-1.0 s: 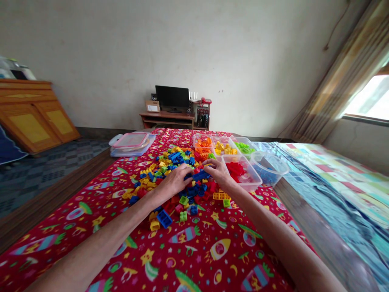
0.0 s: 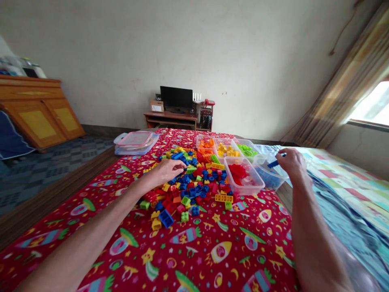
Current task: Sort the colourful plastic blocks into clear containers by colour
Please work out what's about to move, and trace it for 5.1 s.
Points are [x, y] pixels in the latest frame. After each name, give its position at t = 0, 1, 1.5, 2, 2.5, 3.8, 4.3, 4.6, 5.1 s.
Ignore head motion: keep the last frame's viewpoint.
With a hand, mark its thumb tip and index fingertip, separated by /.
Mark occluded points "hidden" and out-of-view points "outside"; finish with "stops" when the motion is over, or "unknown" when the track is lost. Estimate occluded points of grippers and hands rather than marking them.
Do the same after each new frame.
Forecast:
small bunch of blue blocks: hidden [184, 177] [196, 177] [208, 174] [206, 175] [271, 148] [270, 152] [271, 165] hidden
left hand: [183, 170]/[186, 170] [186, 180]/[190, 179] [197, 180]/[205, 156] [185, 187]/[188, 183] [186, 180]/[190, 178] [195, 175]/[199, 174] [198, 178]/[202, 179] [198, 178]/[202, 179] [209, 219]/[218, 207]

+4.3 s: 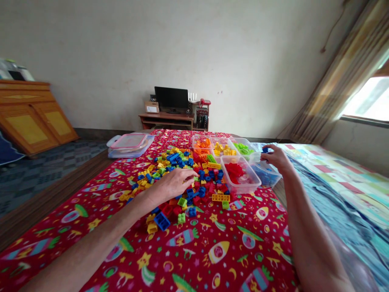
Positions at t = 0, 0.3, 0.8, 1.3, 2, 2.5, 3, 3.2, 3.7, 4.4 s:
small bunch of blue blocks: [266, 150] [267, 163] hidden hidden hidden hidden hidden hidden hidden hidden
long yellow block: [221, 197] [221, 197] [221, 197] [213, 192] [204, 187] [216, 163] hidden hidden hidden hidden
long yellow block: [214, 165] [214, 165] [214, 165] [214, 165] [214, 165] [214, 165] [214, 165] [209, 165] [208, 166] [226, 146]
left hand: [194, 179]/[198, 179] [194, 179]/[198, 179] [207, 220]/[215, 207] [191, 183]/[188, 181] [184, 177]/[186, 177] [185, 176]/[187, 178] [190, 180]/[189, 180] [191, 181]/[190, 181] [191, 180]/[190, 180] [191, 181]/[190, 184]
right hand: [262, 155]/[261, 149] [267, 157]/[266, 153] [248, 148]/[243, 147] [213, 191]/[209, 192] [206, 182]/[204, 186] [218, 158]/[214, 157] [206, 179]/[199, 172] [209, 167]/[203, 160] [213, 166]/[207, 166] [221, 136]/[223, 130]

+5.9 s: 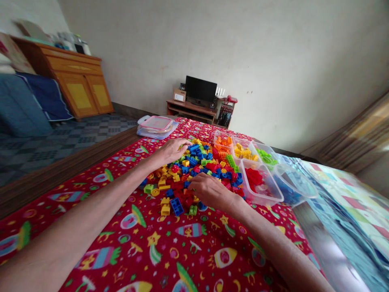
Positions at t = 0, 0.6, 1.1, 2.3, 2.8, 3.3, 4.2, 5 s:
small yellow block: hidden hidden hidden [197, 197] [197, 197] [197, 195] [240, 152] hidden
left hand: [187, 147]/[193, 145] [173, 146]/[177, 145] [185, 158]/[187, 152] [183, 158]/[187, 152] stops
right hand: [192, 191]/[191, 194] [204, 190]/[199, 193] [207, 191]/[202, 194] [248, 139]/[248, 135] [197, 193]/[198, 193] [199, 197]/[190, 188] [236, 154]/[234, 154] [221, 165]/[220, 170]

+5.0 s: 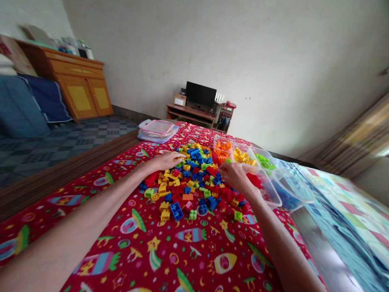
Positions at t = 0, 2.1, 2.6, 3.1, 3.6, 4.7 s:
small bunch of red blocks: hidden [205, 174] [207, 162] [200, 161] [199, 163] [207, 167]
right hand: [221, 169]/[220, 174] [210, 179]/[207, 183] [208, 173]/[204, 164] [213, 174]/[211, 176] [219, 171]/[215, 174] [209, 170]/[208, 170]

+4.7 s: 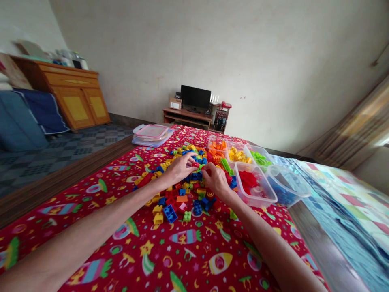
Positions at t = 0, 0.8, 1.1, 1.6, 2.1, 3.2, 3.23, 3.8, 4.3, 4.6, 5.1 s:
small bunch of red blocks: [201, 168] [245, 157] hidden hidden hidden hidden hidden hidden hidden hidden hidden
small red block: hidden hidden hidden hidden hidden hidden hidden [209, 169] [238, 160] [243, 162] hidden
left hand: [198, 168]/[199, 156] [196, 165]/[201, 164] [206, 179]/[210, 179] [212, 210]/[222, 207] [202, 182]/[201, 180] [204, 167]/[204, 161] [204, 167]/[204, 161] [204, 168]/[207, 166] [200, 180]/[206, 174] stops
right hand: [203, 171]/[202, 171] [240, 159]/[240, 160] [248, 160]/[248, 162] [237, 157]/[236, 162] [221, 179]/[215, 177] [207, 174]/[204, 170] [206, 174]/[203, 169] [208, 171]/[212, 174] [234, 160]/[237, 162] [241, 160]/[245, 163] [239, 162]/[240, 163]

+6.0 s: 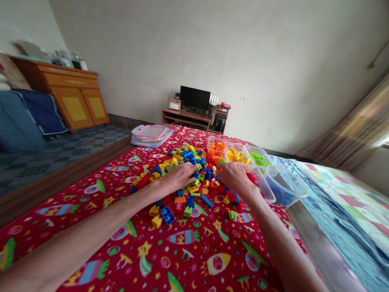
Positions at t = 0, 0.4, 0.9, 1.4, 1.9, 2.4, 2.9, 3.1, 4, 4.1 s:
small blue block: hidden hidden [185, 165] [183, 180] [187, 168] [194, 168] [199, 173] [217, 161] hidden hidden
left hand: [196, 179]/[197, 174] [194, 176]/[196, 171] [187, 167]/[189, 169] [181, 187]/[188, 182] [186, 171]/[188, 168] [199, 170]/[200, 172] [205, 169]/[203, 174] [199, 165]/[197, 171] [187, 179]/[192, 176] [187, 179]/[191, 176]
right hand: [221, 170]/[220, 174] [219, 169]/[220, 174] [219, 170]/[218, 174] [216, 172]/[215, 175] [214, 174]/[213, 177] [197, 177]/[195, 167] [199, 178]/[199, 170] [215, 164]/[219, 159] [275, 170]/[278, 170] [276, 171]/[278, 170]

